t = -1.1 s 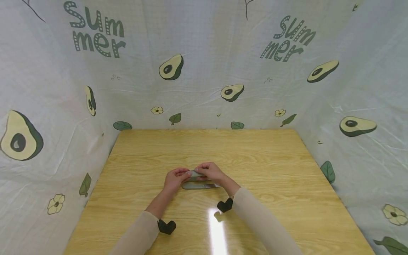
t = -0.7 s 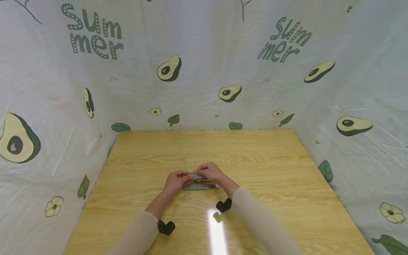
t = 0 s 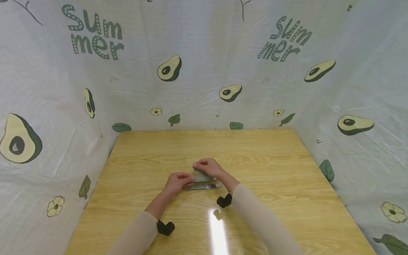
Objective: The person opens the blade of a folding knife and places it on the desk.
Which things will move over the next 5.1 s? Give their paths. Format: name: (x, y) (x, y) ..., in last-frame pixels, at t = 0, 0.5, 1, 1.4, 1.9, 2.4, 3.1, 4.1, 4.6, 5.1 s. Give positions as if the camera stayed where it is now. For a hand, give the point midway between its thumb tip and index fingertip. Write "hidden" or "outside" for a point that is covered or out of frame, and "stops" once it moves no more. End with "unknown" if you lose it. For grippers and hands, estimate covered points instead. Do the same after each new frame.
folding knife with gray-green handle: (203, 178) (205, 180) (203, 177) (199, 170) (200, 170) (200, 169) (200, 171) stops
left hand: (193, 180) (194, 180) (190, 178) (183, 174) (183, 172) (184, 169) (182, 171) (180, 172) stops
right hand: (194, 167) (197, 166) (211, 157) (217, 163) (219, 164) (222, 163) (219, 170) stops

